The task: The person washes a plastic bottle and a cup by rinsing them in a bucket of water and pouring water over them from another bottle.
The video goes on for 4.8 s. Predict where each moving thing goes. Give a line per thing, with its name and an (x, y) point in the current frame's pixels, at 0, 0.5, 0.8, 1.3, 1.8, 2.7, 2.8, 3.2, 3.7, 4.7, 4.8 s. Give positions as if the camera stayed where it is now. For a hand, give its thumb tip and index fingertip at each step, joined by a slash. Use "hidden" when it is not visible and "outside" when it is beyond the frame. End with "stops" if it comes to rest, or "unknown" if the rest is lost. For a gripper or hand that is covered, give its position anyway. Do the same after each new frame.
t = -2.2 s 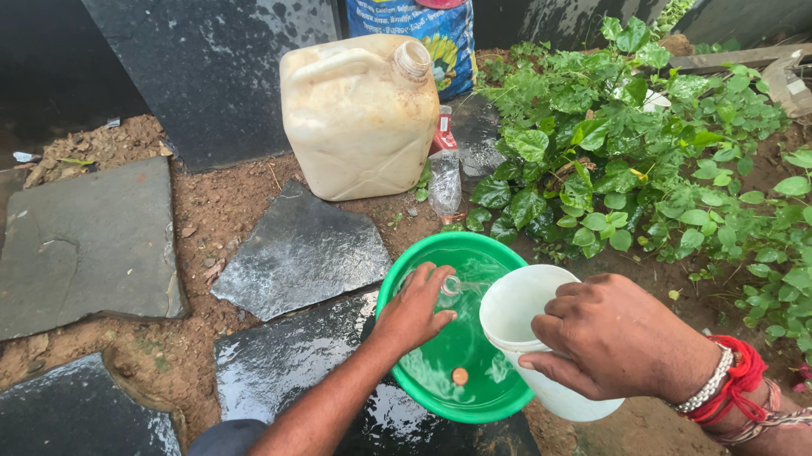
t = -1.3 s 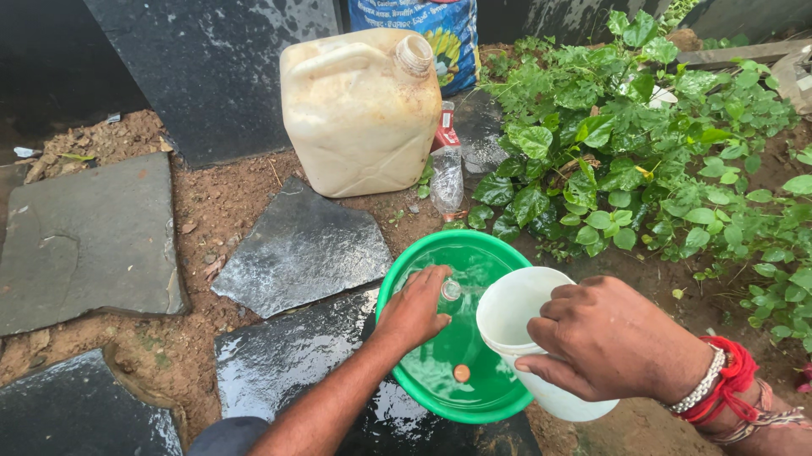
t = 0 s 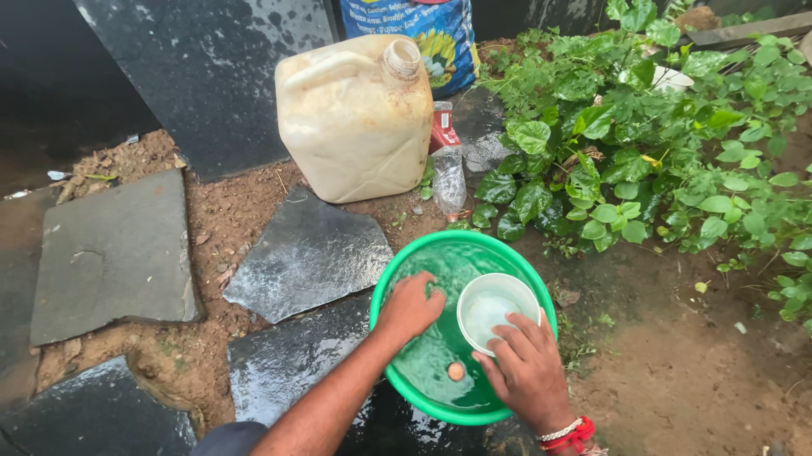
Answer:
clear plastic bottle with red label: (433, 293) (436, 298) (433, 301) (422, 293) (409, 293) outside outside outside outside outside outside
left hand: (437, 294)/(429, 278) (431, 301)/(418, 285) (429, 302)/(418, 293) (419, 290)/(408, 270) (394, 293)/(391, 273) outside outside outside outside outside outside
right hand: (478, 358)/(490, 343) (476, 362)/(522, 324) (475, 370)/(527, 331) (467, 383)/(522, 322) (527, 432)/(565, 376) outside outside outside outside outside outside

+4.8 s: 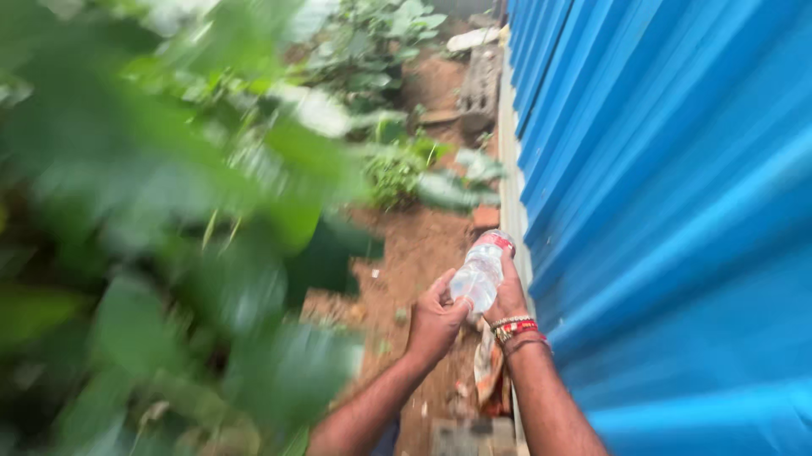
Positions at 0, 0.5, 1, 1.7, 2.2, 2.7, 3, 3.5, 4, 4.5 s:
clear plastic bottle with red label: (482, 271) (480, 114) (460, 60) (381, 15) (347, 36) (343, 23) (349, 17) (355, 12) (354, 16) (354, 6)
left hand: (466, 299)/(452, 269) (471, 118)/(467, 112) (454, 46)/(457, 52) (353, 44)/(374, 45) (322, 45)/(335, 38) (316, 35)/(323, 35) (329, 28)/(334, 28) (333, 14)/(338, 16) (334, 20)/(337, 22) (333, 10)/(332, 16)
right hand: (510, 247)/(479, 244) (476, 153)/(520, 128) (448, 81)/(472, 48) outside outside outside outside outside outside outside

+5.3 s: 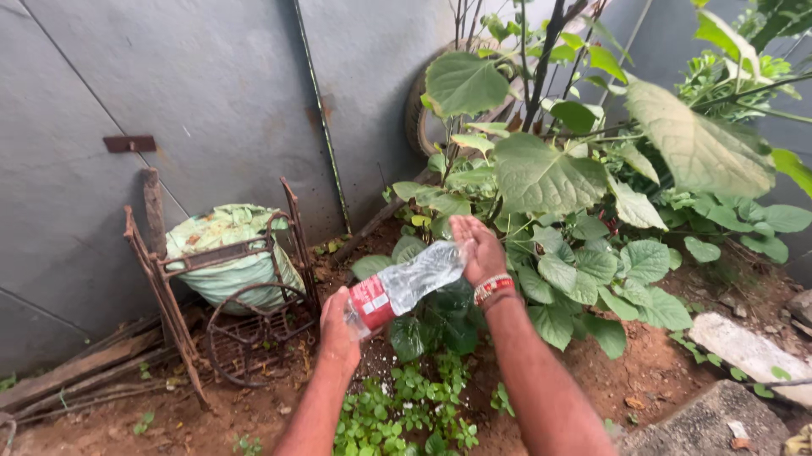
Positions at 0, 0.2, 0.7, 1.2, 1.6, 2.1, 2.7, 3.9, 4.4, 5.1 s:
clear plastic bottle with red label: (405, 285) (407, 283) (419, 273) (418, 270) (416, 268) (416, 262) (423, 264) (424, 273) (409, 299) (420, 285)
left hand: (342, 291)/(351, 290) (343, 289)/(353, 289) (356, 273)/(363, 272) (356, 275)/(362, 274) (353, 277)/(361, 273) (355, 275)/(364, 270) (364, 275)/(368, 269) (365, 282)/(373, 279) (348, 298)/(354, 296) (367, 291)/(362, 282)
right hand: (472, 227)/(465, 215) (472, 226)/(464, 213) (484, 217)/(480, 204) (482, 207)/(473, 199) (478, 199)/(467, 196) (477, 190)/(468, 187) (484, 197)/(479, 194) (492, 210)/(484, 197) (476, 247)/(467, 233) (493, 234)/(485, 222)

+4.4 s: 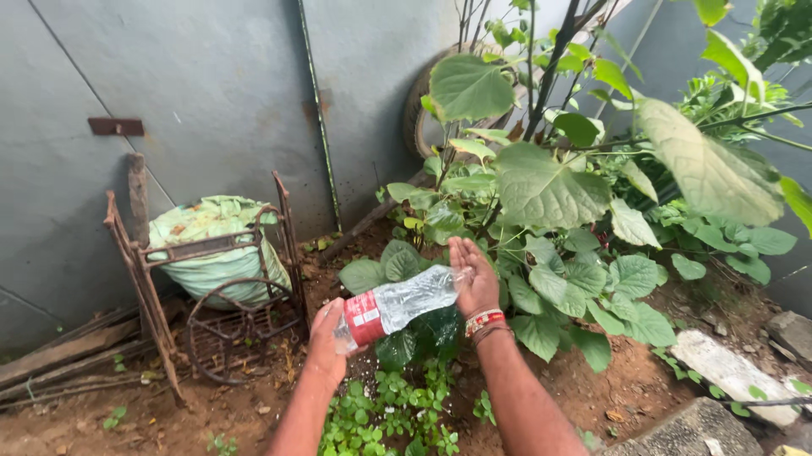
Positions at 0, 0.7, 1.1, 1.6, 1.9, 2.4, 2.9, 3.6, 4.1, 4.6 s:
clear plastic bottle with red label: (398, 305) (411, 292) (419, 285) (430, 287) (413, 294) (399, 298) (415, 288) (412, 267) (405, 254) (356, 251)
left hand: (335, 302)/(342, 299) (356, 296)/(351, 286) (362, 289)/(368, 289) (367, 294)/(376, 291) (351, 305)/(361, 301) (332, 308)/(343, 304) (350, 296)/(359, 296) (349, 273)/(360, 274) (338, 260)/(354, 262) (286, 247)/(311, 255)
right hand: (469, 256)/(460, 241) (487, 243)/(479, 230) (490, 225)/(484, 213) (491, 223)/(480, 219) (470, 221)/(461, 213) (468, 221)/(456, 213) (475, 216)/(467, 208) (487, 197)/(475, 184) (468, 197)/(465, 180) (445, 204)/(444, 191)

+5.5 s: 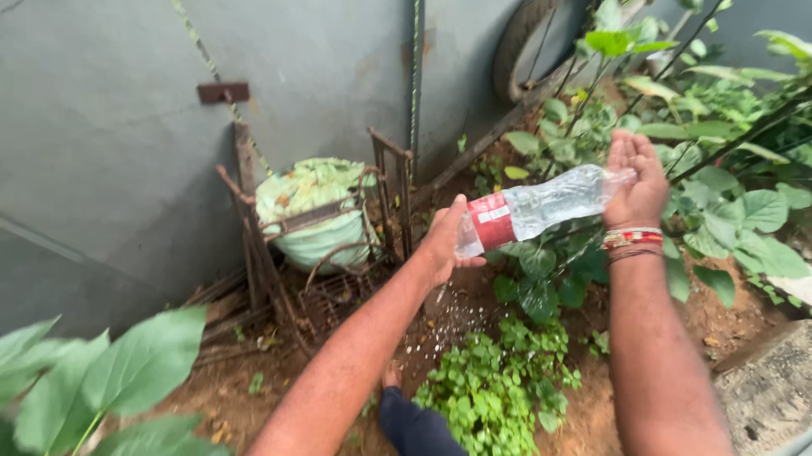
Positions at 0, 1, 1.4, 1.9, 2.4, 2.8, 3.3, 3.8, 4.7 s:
clear plastic bottle with red label: (539, 208) (547, 131) (563, 125) (576, 124) (579, 127) (580, 121) (582, 115) stops
left hand: (459, 195)/(476, 210) (489, 94)/(494, 112) (504, 88)/(509, 106) (515, 86)/(523, 105) (518, 91)/(525, 108) (520, 85)/(528, 104) stops
right hand: (640, 157)/(635, 136) (647, 136)/(649, 121) (678, 112)/(671, 103) (696, 121)/(702, 108) (690, 130)/(690, 123) (696, 145)/(674, 129) (683, 133)/(670, 125) (690, 91)/(687, 89) (691, 116)/(685, 109)

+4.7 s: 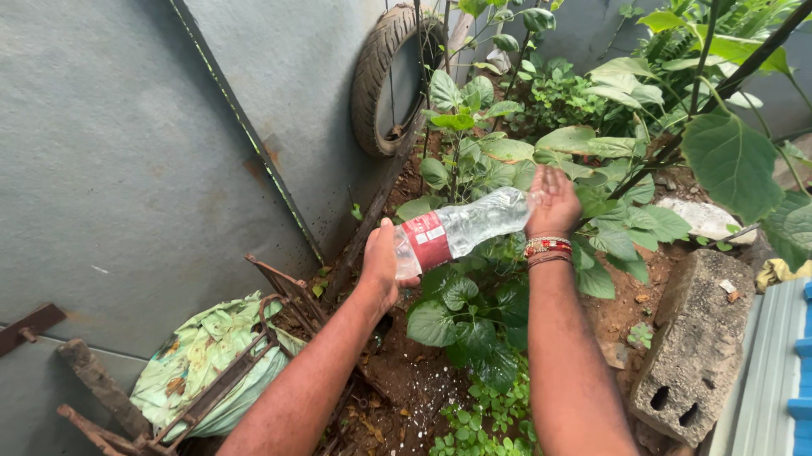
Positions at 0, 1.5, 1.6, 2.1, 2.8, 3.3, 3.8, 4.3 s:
clear plastic bottle with red label: (462, 229) (428, 207) (433, 214) (438, 260) (506, 228) (494, 240) (435, 223) (392, 194)
left hand: (385, 220)/(402, 229) (354, 213)/(379, 218) (359, 219)/(383, 225) (379, 242)/(384, 252) (428, 222)/(442, 226) (415, 238)/(447, 244) (358, 208)/(380, 215) (318, 175)/(336, 186)
right hand: (559, 177)/(550, 167) (521, 122)/(500, 112) (521, 135)/(504, 123) (524, 211)/(521, 194) (620, 165)/(615, 145) (616, 146)/(590, 134) (557, 179)/(533, 164) (525, 166)/(503, 152)

